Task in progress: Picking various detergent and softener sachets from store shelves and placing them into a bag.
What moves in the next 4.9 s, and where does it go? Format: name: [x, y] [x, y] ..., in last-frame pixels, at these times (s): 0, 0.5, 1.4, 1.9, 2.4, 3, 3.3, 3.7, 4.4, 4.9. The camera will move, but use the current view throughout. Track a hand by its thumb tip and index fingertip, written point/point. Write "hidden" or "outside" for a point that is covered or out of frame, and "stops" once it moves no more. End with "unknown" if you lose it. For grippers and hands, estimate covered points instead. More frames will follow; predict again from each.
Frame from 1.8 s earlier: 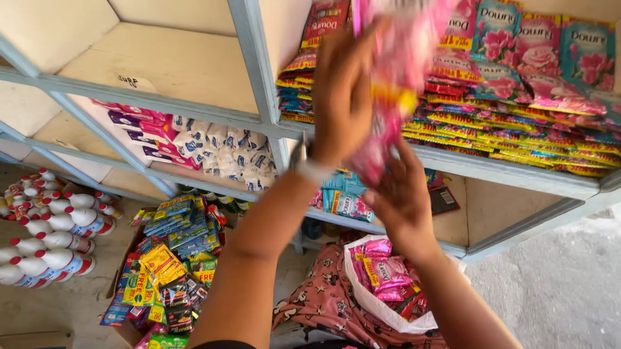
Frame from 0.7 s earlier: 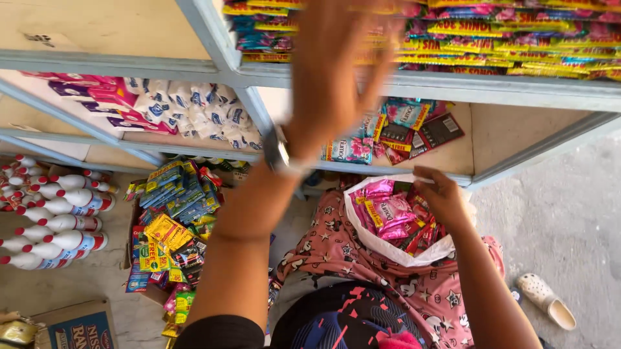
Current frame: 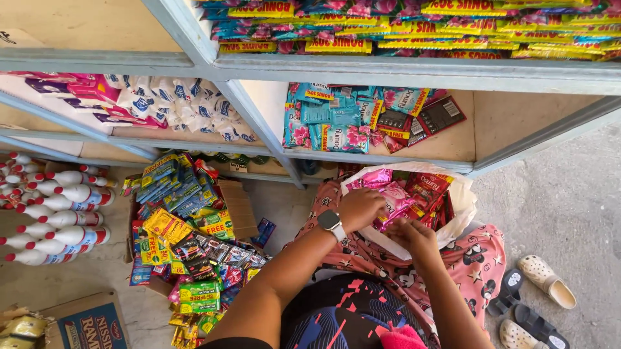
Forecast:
pink Downy sachet strip: [394, 206] [412, 217] [355, 176] hidden outside hidden hidden hidden hidden outside
pink Downy sachet strip: hidden hidden hidden [378, 219] [378, 219] [378, 219] [379, 198] [400, 232] [376, 246] [288, 267]
left hand: [378, 216]/[381, 212] [409, 224]/[408, 216] [397, 233]/[400, 188] outside outside [391, 193]/[394, 177] [377, 234]/[382, 209] [398, 250]/[402, 246] [374, 211]/[377, 193] [337, 217]/[329, 209]
right hand: [403, 224]/[394, 224] [428, 206]/[403, 210] [403, 209]/[405, 151] outside outside [410, 193]/[409, 179] [402, 221]/[404, 206] [395, 232]/[415, 201] [379, 250]/[392, 212] [386, 194]/[411, 210]

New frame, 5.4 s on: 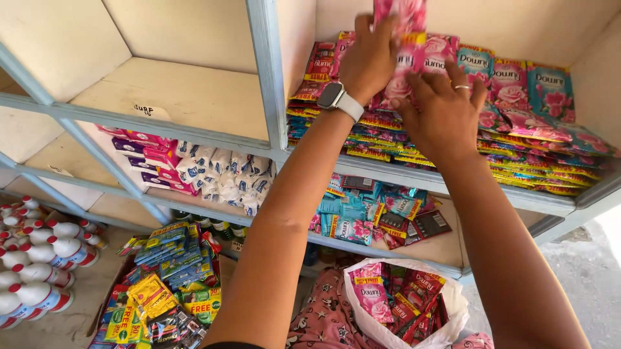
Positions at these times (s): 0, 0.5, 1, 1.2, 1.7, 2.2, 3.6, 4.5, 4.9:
pink Downy sachet strip: [401, 47] [395, 69] [413, 90] stops
pink Downy sachet strip: [371, 293] [371, 293] [371, 293] [371, 293] [378, 297] [378, 286] [431, 287] [486, 272] [585, 81]
left hand: [397, 40]/[395, 17] [404, 88]/[399, 87] [428, 242]/[433, 229] [407, 295]/[412, 291] [375, 325]/[379, 295] [382, 309]/[386, 301] [415, 295]/[413, 286] [447, 288]/[462, 286] [559, 53]/[582, 26]
right hand: [399, 102]/[413, 76] [390, 120]/[404, 95] [409, 239]/[421, 214] [395, 304]/[402, 283] [392, 330]/[395, 320] [402, 317]/[397, 313] [442, 306]/[446, 304] [510, 282]/[530, 283] [550, 148]/[593, 128]

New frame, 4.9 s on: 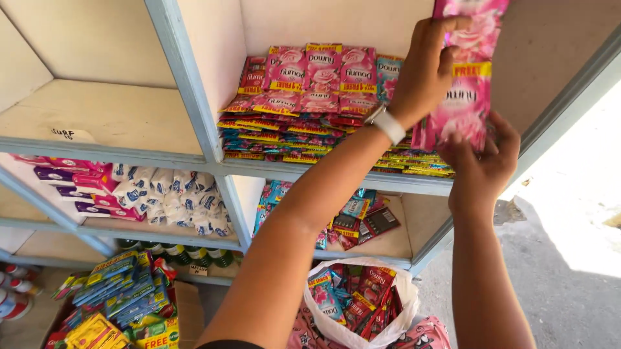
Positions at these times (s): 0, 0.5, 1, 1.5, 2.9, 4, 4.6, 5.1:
pink Downy sachet strip: [466, 73] [427, 87] hidden hidden [432, 115] [432, 115] hidden hidden
red Downy sachet strip: [371, 291] [371, 291] [379, 299] [384, 304] [395, 283] [461, 92] hidden hidden
left hand: [452, 50]/[463, 25] [459, 105]/[443, 103] [397, 303]/[394, 299] [378, 306]/[367, 286] [369, 301]/[392, 283] [489, 112]/[483, 102] [449, 251]/[457, 244] [330, 315]/[336, 315]
right hand: [456, 137]/[489, 117] [437, 136]/[455, 119] [383, 319]/[387, 309] [372, 336]/[376, 324] [393, 303]/[394, 287] [478, 139]/[490, 122] [404, 279]/[408, 273] [358, 337]/[356, 332]

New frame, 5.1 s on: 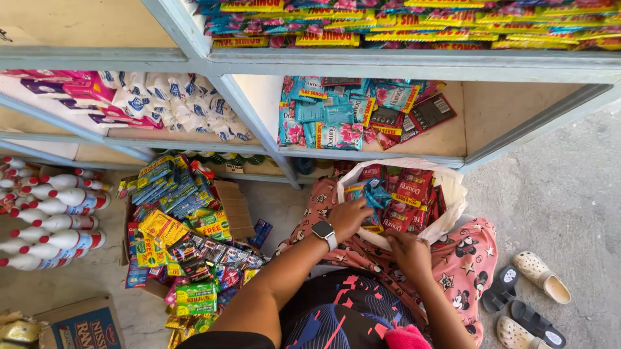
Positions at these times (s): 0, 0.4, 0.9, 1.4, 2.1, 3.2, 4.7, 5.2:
blue Downy sachet strip: [369, 199] [387, 223] [397, 242] [393, 233] [406, 181] [415, 149] outside outside
left hand: [362, 218]/[368, 217] [391, 264]/[394, 263] [402, 261]/[416, 262] [400, 221]/[403, 210] [369, 160]/[399, 143] [411, 178]/[406, 148] outside outside
right hand: [391, 239]/[389, 233] [414, 211]/[389, 222] [428, 211]/[405, 206] [419, 247]/[403, 195] [450, 156]/[455, 151] [411, 181]/[414, 165] [342, 103]/[367, 27] outside

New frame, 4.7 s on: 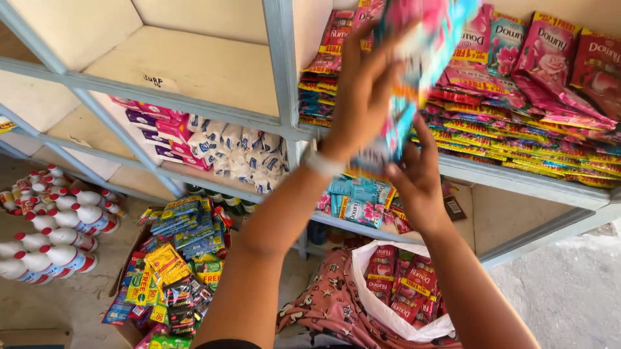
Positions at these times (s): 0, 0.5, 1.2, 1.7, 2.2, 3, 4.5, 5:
blue Downy sachet strip: [409, 87] [370, 14] [342, 19] hidden hidden hidden [331, 3] hidden
red Downy sachet strip: [414, 288] [414, 288] [414, 288] [414, 288] [418, 276] [419, 278] [412, 2] [392, 66]
left hand: [399, 66]/[406, 40] outside [358, 35]/[367, 11] [407, 226]/[420, 228] [411, 320]/[402, 275] [392, 289]/[400, 280] unknown
right hand: [395, 165]/[421, 119] [381, 62]/[375, 35] [419, 154]/[403, 127] [430, 281]/[433, 269] [434, 297]/[436, 286] [415, 293]/[420, 285] [405, 101]/[418, 37] [402, 93]/[412, 55]

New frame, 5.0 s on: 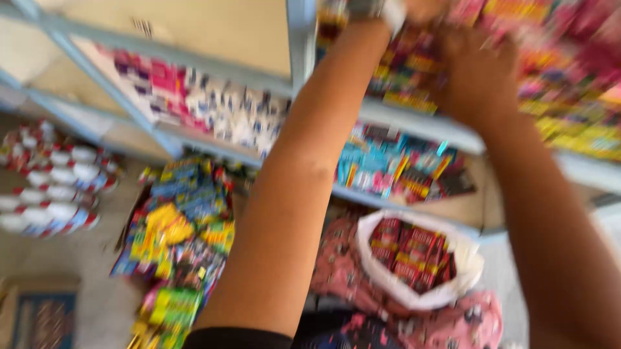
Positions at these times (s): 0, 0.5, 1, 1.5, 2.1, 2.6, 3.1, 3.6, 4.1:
red Downy sachet strip: [412, 48] hidden hidden hidden hidden hidden hidden hidden [402, 26]
red Downy sachet strip: [415, 257] [415, 257] [415, 257] [415, 257] [415, 257] [415, 257] [420, 271] [432, 274] outside
left hand: [425, 61]/[421, 36] [459, 217]/[486, 199] [366, 306]/[370, 303] [301, 326]/[313, 318] [310, 317]/[311, 312] [301, 329]/[311, 309] [301, 334]/[307, 330] [365, 288]/[366, 272] [535, 223]/[606, 164]
right hand: [420, 81]/[437, 36] [479, 198]/[491, 174] [424, 304]/[431, 282] [406, 303]/[410, 283] outside [427, 301]/[427, 297] [424, 281]/[428, 273] [448, 289]/[457, 274] [563, 204]/outside

